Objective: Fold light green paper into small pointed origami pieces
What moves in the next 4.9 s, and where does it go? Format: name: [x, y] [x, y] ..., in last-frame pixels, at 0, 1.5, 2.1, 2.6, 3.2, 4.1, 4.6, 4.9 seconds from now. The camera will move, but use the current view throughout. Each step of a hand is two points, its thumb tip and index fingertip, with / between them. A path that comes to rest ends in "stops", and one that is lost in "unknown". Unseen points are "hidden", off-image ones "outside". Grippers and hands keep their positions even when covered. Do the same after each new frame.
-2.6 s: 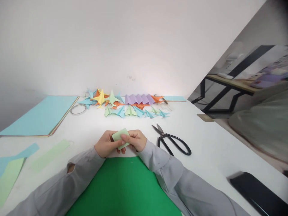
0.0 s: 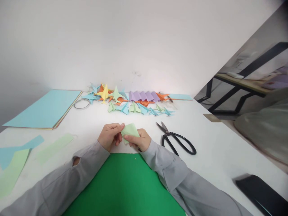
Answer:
folded light green origami paper: [130, 133] [129, 133] [129, 130] [126, 126] [126, 126] [124, 130] stops
left hand: [125, 123]/[120, 134] [125, 123]/[123, 137] [129, 128]/[122, 137] [126, 124]/[125, 128] [125, 124]/[125, 128] [126, 123]/[125, 130] [124, 124]/[123, 130] [122, 121]/[124, 131]
right hand: [124, 135]/[130, 145] [121, 137]/[127, 145] [128, 125]/[128, 141] [133, 123]/[129, 136] [131, 125]/[133, 129] [126, 129]/[124, 122] [127, 131]/[123, 122] [128, 132]/[122, 128]

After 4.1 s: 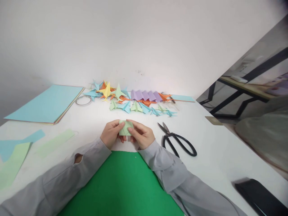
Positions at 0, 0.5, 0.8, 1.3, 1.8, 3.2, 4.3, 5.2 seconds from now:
folded light green origami paper: [126, 128] [126, 129] [126, 129] [127, 129] [127, 130] [126, 133] stops
right hand: [128, 128]/[126, 120] [129, 129]/[125, 120] [130, 130]/[124, 126] [129, 127]/[128, 121] [129, 127]/[128, 122] [124, 131]/[128, 132] stops

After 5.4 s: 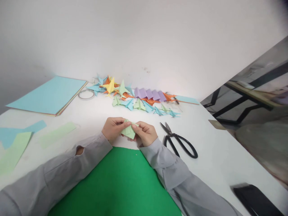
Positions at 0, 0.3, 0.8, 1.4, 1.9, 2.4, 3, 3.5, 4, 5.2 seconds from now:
folded light green origami paper: [129, 130] [129, 130] [128, 131] [128, 131] [128, 132] [128, 133] [127, 135] [127, 137] [127, 138] [128, 139]
left hand: [131, 123]/[130, 128] [132, 123]/[129, 129] [132, 124]/[130, 127] [130, 121]/[130, 127] [132, 123]/[129, 128] [134, 126]/[125, 132] [135, 125]/[125, 133] [132, 123]/[120, 132] [135, 126]/[126, 135] [136, 126]/[124, 135]
right hand: [131, 124]/[131, 129] [130, 126]/[132, 130] [128, 127]/[132, 131] [128, 128]/[132, 131] [127, 128]/[132, 132] [128, 129]/[131, 134] [127, 134]/[128, 140] [124, 138]/[129, 144] [124, 135]/[134, 147] [122, 139]/[128, 148]

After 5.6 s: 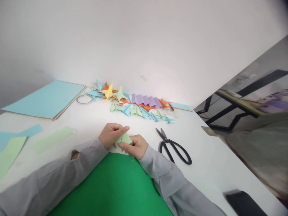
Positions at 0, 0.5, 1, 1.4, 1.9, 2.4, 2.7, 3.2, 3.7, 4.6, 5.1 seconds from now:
folded light green origami paper: [124, 140] [124, 138] [124, 137] [125, 135] [126, 135] [125, 138] [124, 138] [124, 136] [126, 130] [125, 133] [124, 133]
left hand: [130, 129]/[121, 137] [131, 131]/[123, 139] [125, 127]/[123, 135] [126, 128]/[125, 134] [128, 128]/[126, 135] [129, 128]/[126, 134] [128, 126]/[125, 134] [129, 130]/[125, 136] [129, 128]/[125, 135] [131, 133]/[127, 134] [131, 135]/[128, 130]
right hand: [117, 145]/[125, 152] [119, 142]/[125, 150] [120, 142]/[128, 150] [130, 129]/[126, 141] [125, 132]/[124, 140] [123, 135]/[122, 142] [126, 132]/[125, 143] [123, 134]/[124, 142] [127, 130]/[130, 138] [127, 136]/[129, 141] [126, 137]/[130, 144]

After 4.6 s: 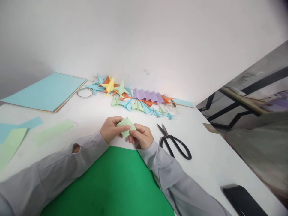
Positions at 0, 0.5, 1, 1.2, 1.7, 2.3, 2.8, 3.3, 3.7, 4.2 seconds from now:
left hand: [133, 127]/[128, 128] [133, 129]/[130, 124] [131, 126]/[129, 122] [130, 126]/[129, 121] [130, 125]/[129, 122] [128, 123]/[128, 122] [130, 123]/[127, 118] [128, 123]/[127, 119] [134, 133]/[130, 123] [133, 134]/[130, 123]
right hand: [129, 130]/[130, 135] [127, 131]/[131, 138] [127, 131]/[129, 138] [127, 131]/[129, 137] [127, 128]/[128, 134] [128, 131]/[127, 134] [129, 126]/[130, 128] [133, 123]/[132, 125] [131, 123]/[131, 128] [129, 124]/[129, 129]

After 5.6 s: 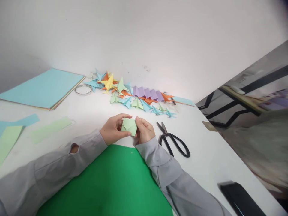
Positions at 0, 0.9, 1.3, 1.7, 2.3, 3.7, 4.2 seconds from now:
folded light green origami paper: [129, 126] [130, 125] [128, 117] [130, 119] [129, 123] [126, 127] [128, 124]
left hand: [133, 135]/[132, 118] [133, 133]/[131, 114] [125, 116]/[121, 110] [128, 118]/[124, 113] [132, 123]/[127, 124] [130, 120]/[129, 125] [129, 120]/[129, 118]
right hand: [136, 116]/[136, 128] [137, 115]/[135, 127] [130, 121]/[131, 130] [125, 125]/[126, 132] [123, 128]/[123, 137] [129, 122]/[131, 129] [132, 121]/[133, 119]

